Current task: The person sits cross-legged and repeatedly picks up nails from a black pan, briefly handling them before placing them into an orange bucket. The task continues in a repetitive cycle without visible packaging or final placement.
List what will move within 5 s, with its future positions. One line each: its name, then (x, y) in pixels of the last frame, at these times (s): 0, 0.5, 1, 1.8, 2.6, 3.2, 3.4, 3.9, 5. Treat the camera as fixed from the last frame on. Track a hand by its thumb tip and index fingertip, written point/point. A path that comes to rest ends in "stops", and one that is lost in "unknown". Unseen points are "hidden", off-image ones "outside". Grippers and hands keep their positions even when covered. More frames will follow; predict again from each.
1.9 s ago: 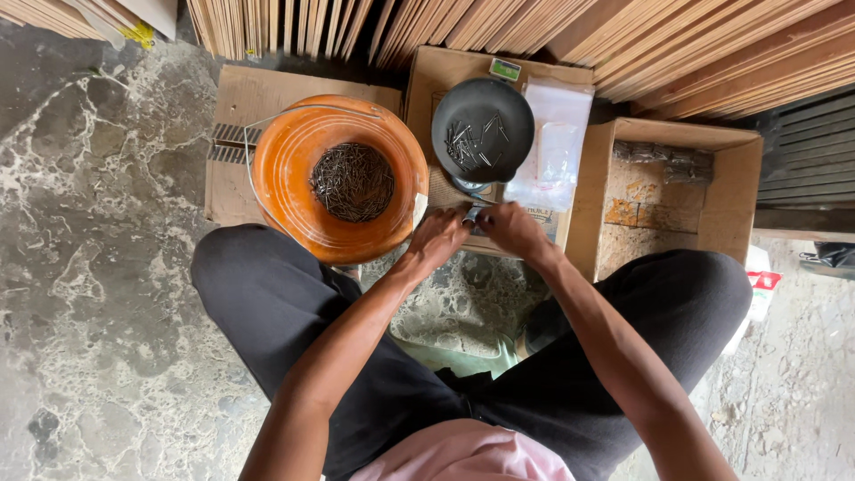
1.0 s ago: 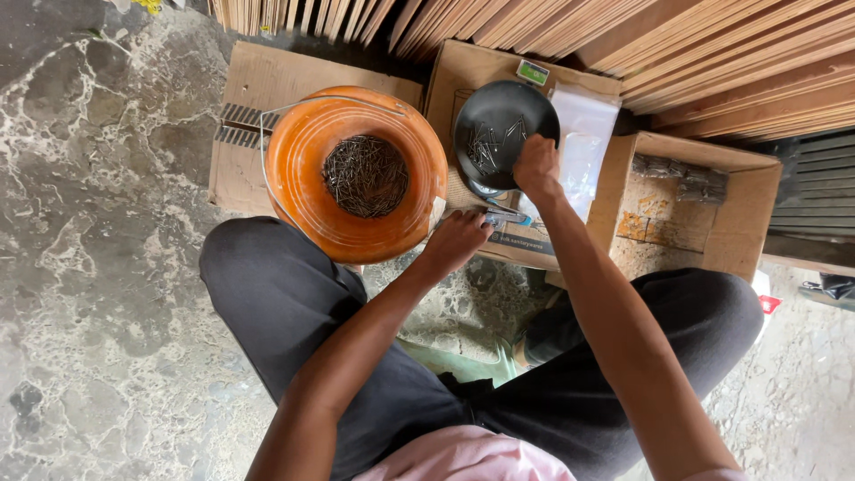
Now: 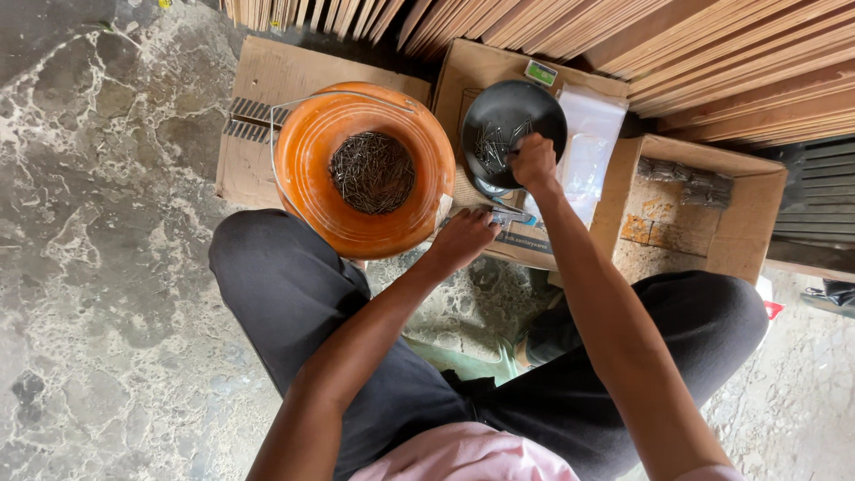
small bunch of metal nails: (513, 154) (517, 177) hidden hidden hidden hidden hidden hidden hidden
small bunch of metal nails: hidden hidden hidden hidden hidden hidden (509, 160) (530, 210) hidden
right hand: (511, 158)/(519, 154) (502, 169)/(513, 166) (504, 224)/(505, 222) (503, 234)/(502, 227) (498, 224)/(501, 224) (490, 171)/(501, 169) (491, 166)/(515, 157) (513, 214)/(511, 207) (504, 232)/(501, 230)

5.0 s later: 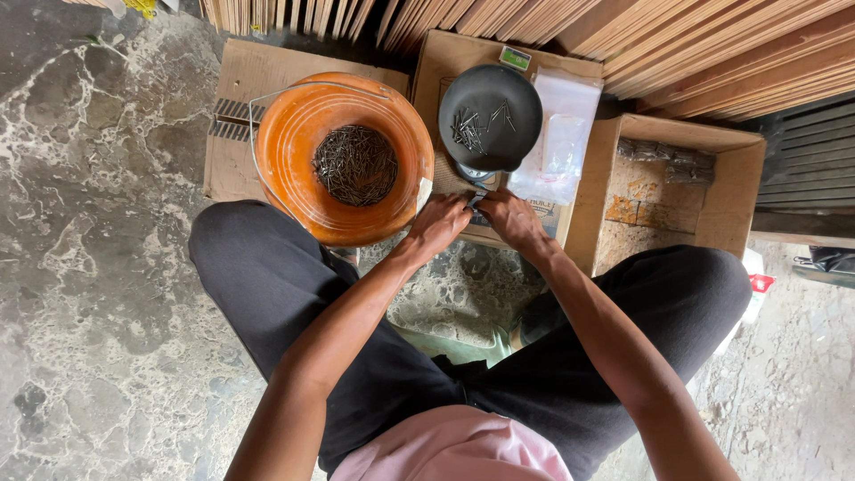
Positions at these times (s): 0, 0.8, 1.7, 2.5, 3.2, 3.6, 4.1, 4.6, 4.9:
right hand: (483, 214)/(480, 212) (479, 214)/(478, 214) (476, 150)/(487, 147) (479, 216)/(476, 207) (483, 216)/(479, 213) (484, 214)/(479, 215) (486, 170)/(489, 166) (463, 152)/(475, 148) (482, 146)/(494, 139)

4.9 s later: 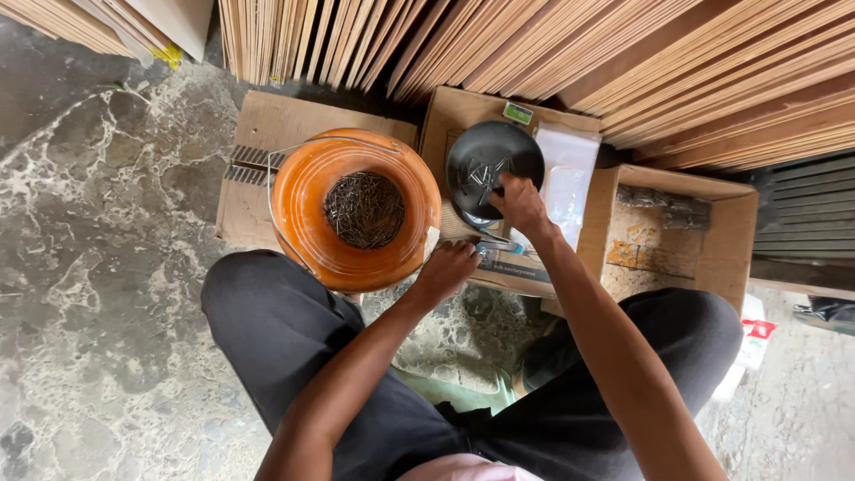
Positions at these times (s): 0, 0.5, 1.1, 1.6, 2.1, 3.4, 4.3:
small bunch of metal nails: (498, 191) (498, 243) hidden hidden hidden hidden hidden
right hand: (489, 196)/(500, 189) (496, 250)/(492, 244) (489, 253)/(486, 253) (489, 257)/(484, 252) (497, 259)/(494, 260) (484, 266)/(486, 260) (487, 261)/(488, 261)

